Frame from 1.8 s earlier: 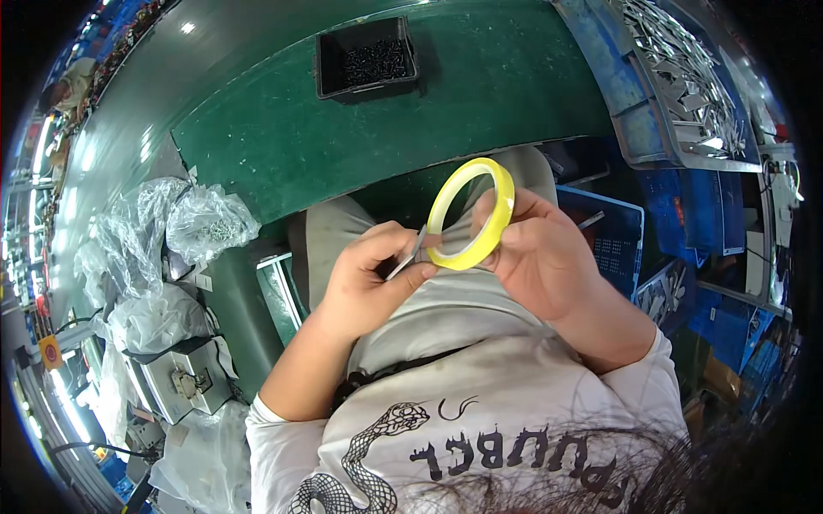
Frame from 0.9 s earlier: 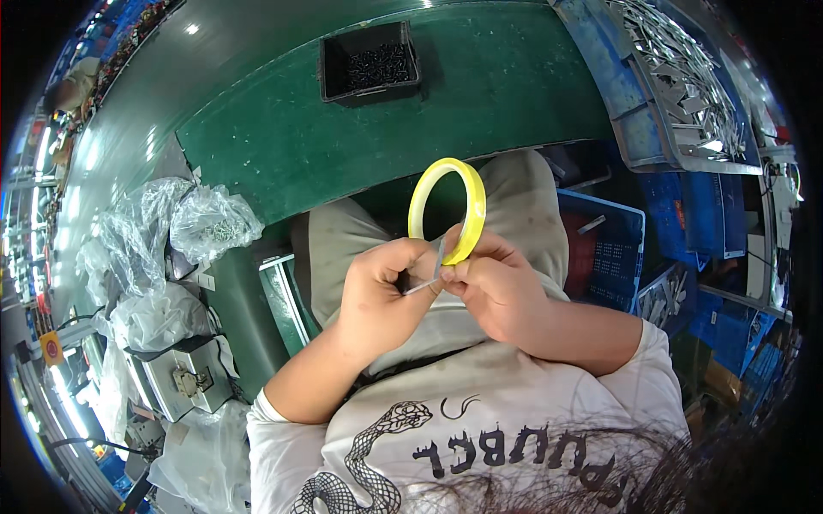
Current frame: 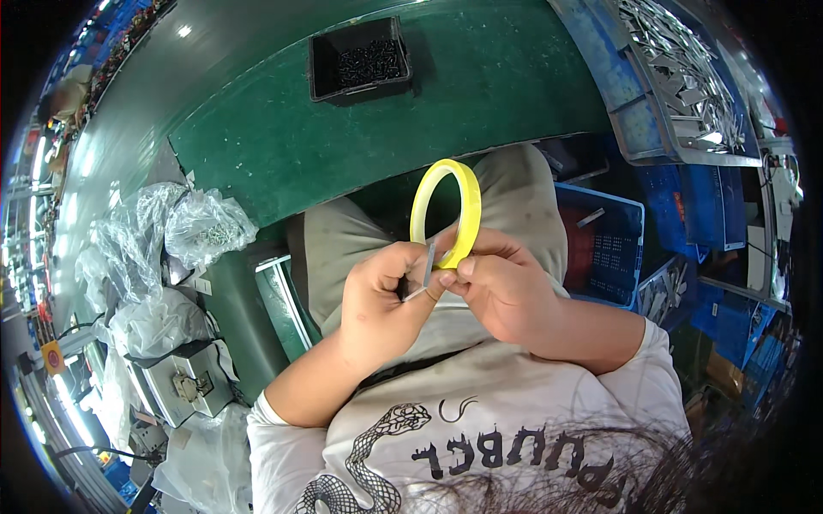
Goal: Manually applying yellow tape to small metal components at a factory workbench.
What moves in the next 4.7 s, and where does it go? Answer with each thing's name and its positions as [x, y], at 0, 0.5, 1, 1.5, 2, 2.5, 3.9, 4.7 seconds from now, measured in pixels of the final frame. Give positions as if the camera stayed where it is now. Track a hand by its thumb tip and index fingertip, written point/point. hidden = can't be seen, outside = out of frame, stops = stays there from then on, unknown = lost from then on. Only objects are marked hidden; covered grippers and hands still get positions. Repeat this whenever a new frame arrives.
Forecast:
yellow tape roll: [446, 213] [446, 212] [444, 206] [440, 204] [439, 207] [417, 204] [421, 197] [474, 263]
flat metal strip: [426, 271] [412, 270] [418, 271] [422, 269] [422, 285] [412, 266] [390, 242] [430, 246]
left hand: [447, 276]/[434, 270] [446, 274]/[441, 262] [450, 271]/[443, 263] [453, 268]/[440, 263] [451, 272]/[440, 259] [441, 262]/[429, 258] [436, 246]/[429, 244] [451, 291]/[460, 274]
right hand: [464, 271]/[441, 249] [457, 273]/[427, 243] [460, 266]/[426, 234] [470, 253]/[431, 234] [464, 267]/[432, 240] [469, 249]/[470, 235] [465, 237]/[469, 227] [496, 245]/[466, 226]

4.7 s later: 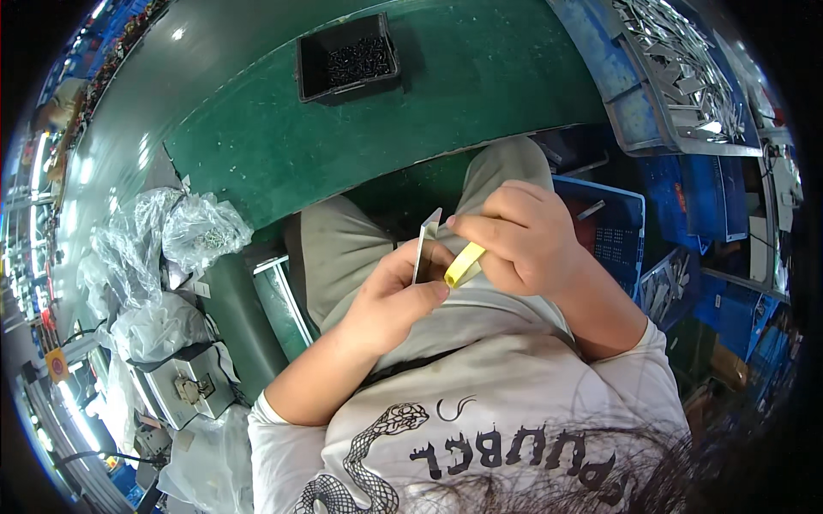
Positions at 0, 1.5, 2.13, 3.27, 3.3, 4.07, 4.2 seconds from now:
yellow tape roll: [468, 261] [483, 220] [485, 218] [479, 223] [479, 223] [480, 226] [488, 217]
flat metal strip: [423, 244] [398, 242] [400, 241] [419, 242] [422, 245] [427, 256] [413, 249]
left hand: [445, 289]/[454, 272] [442, 259]/[438, 249] [443, 259]/[438, 253] [437, 262]/[427, 264] [437, 263]/[426, 265] [432, 268]/[421, 266] [429, 267]/[419, 267]

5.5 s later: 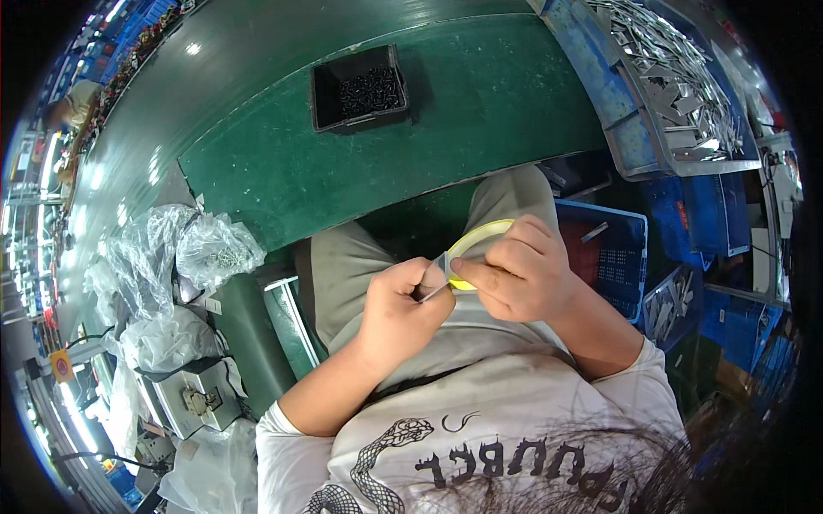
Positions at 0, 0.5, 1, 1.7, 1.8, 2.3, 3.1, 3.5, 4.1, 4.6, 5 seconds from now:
yellow tape roll: [486, 249] [481, 260] [454, 252] [427, 249] [439, 245] [449, 252] [458, 262] [462, 282] [462, 274] [476, 276] [486, 269]
flat metal strip: [437, 278] [422, 276] [381, 259] [392, 258] [400, 261] [418, 275] [419, 275] [422, 278] [427, 278] [430, 275] [417, 268]
left hand: [443, 290]/[426, 299] [438, 297]/[428, 303] [417, 287]/[409, 290] [423, 284]/[416, 287] [427, 285]/[422, 284] [427, 279]/[422, 260] [428, 278]/[424, 283] [430, 281]/[417, 294] [426, 289]/[423, 289] [437, 279]/[436, 287] [424, 275]/[438, 276]
right hand: [482, 275]/[457, 263] [504, 269]/[475, 254] [469, 263]/[480, 230] [441, 291]/[423, 257] [449, 286]/[429, 254] [457, 289]/[434, 242] [460, 296]/[447, 275] [452, 294]/[441, 274] [452, 286]/[447, 272] [461, 278]/[456, 273] [466, 267]/[464, 261]

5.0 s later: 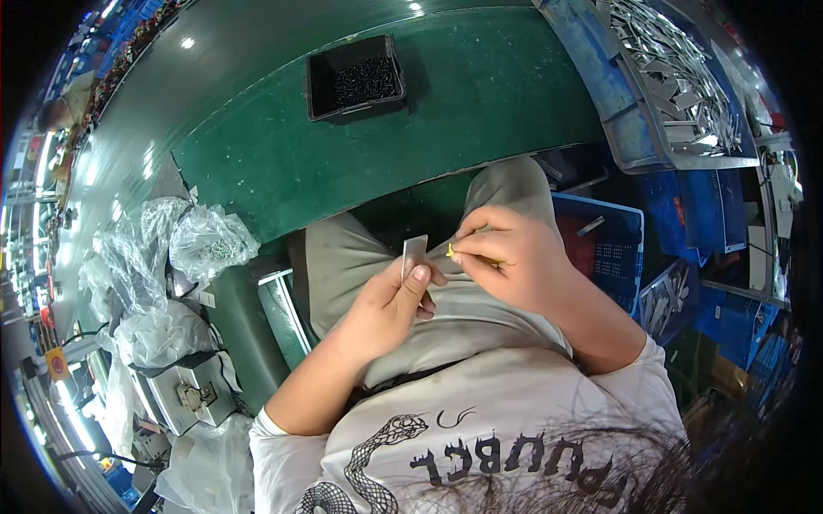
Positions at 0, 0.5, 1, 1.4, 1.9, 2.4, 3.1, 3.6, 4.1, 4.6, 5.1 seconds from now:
flat metal strip: [413, 258] [428, 266] [427, 266] [428, 266] [427, 267] [427, 269] [418, 263] [427, 268] [427, 267] [431, 268] [425, 276]
left hand: [420, 265]/[434, 267] [438, 280]/[433, 281] [440, 278]/[438, 273] [439, 279]/[437, 275] [439, 279]/[435, 277] [440, 280]/[438, 271] [429, 269]/[426, 261] [437, 276]/[437, 263] [436, 275]/[436, 262] [439, 278]/[440, 261] [441, 289]/[436, 277]

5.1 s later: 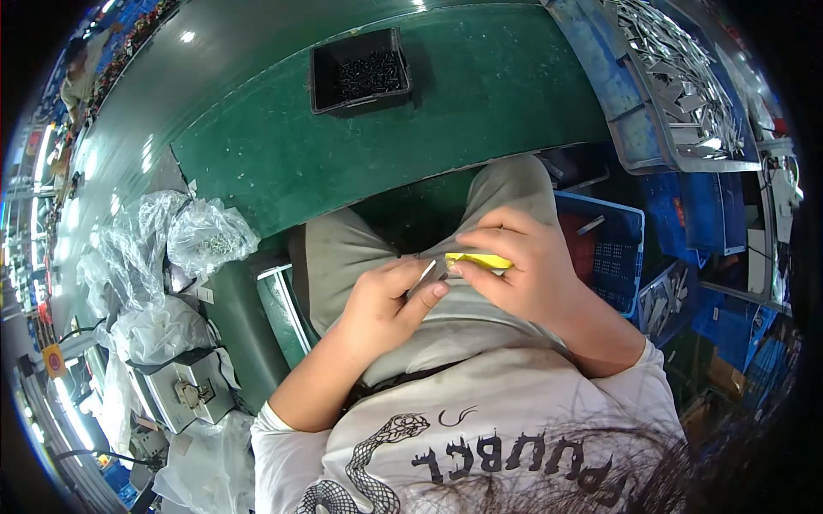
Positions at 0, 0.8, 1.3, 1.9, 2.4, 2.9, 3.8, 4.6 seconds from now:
yellow tape roll: [481, 260] [478, 258] [461, 252] [456, 246] [462, 237] [469, 234] stops
flat metal strip: [428, 274] [430, 270] [412, 267] [404, 255] [410, 258] [409, 255] [410, 258] [411, 262]
left hand: [444, 287]/[439, 275] [444, 282]/[433, 272] [434, 281]/[421, 274] [420, 266]/[413, 261] [417, 258]/[416, 249] [412, 256]/[424, 245] [411, 260]/[424, 254] [411, 266]/[427, 256]
right hand: [463, 264]/[466, 241] [461, 268]/[466, 244] [474, 274]/[463, 249] [467, 289]/[460, 256] [467, 282]/[464, 248] [470, 275]/[469, 242] stops

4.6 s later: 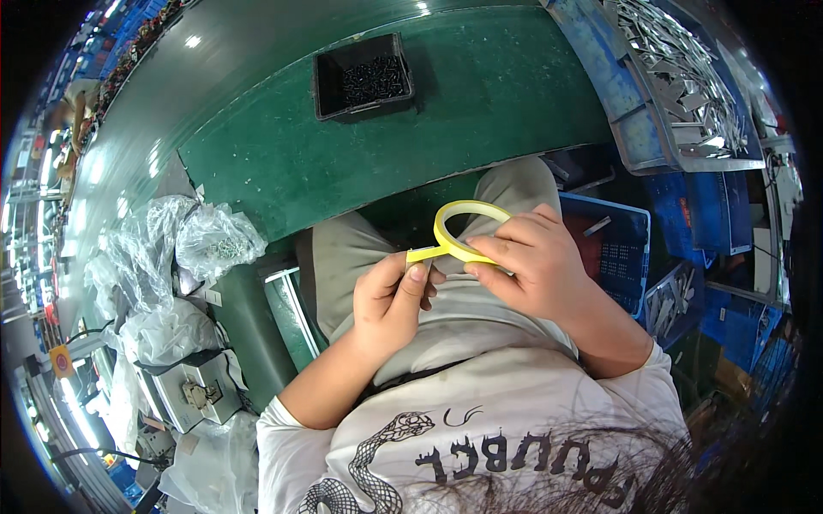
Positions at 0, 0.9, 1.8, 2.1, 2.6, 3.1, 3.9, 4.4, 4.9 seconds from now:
yellow tape roll: [476, 234] [474, 236] [477, 226] [479, 228] [480, 223] [453, 168] [413, 61] [419, 53] [418, 48]
flat metal strip: [415, 265] [419, 260] [423, 263] [430, 269] [432, 266] [405, 207] [403, 128] [401, 119] [402, 114]
left hand: [415, 269]/[431, 259] [430, 272]/[423, 248] [428, 267]/[433, 247] [431, 272]/[443, 257] [432, 267]/[449, 253] [420, 183]/[413, 195] [394, 65]/[384, 83] [393, 58]/[388, 78] [390, 51]/[382, 71]
right hand: [476, 272]/[476, 246] [473, 275]/[471, 247] [470, 266]/[471, 238] [473, 264]/[473, 233] [470, 257]/[470, 229] [443, 200]/[445, 177] [426, 78]/[426, 71] [426, 72]/[423, 68] [423, 65]/[420, 61]

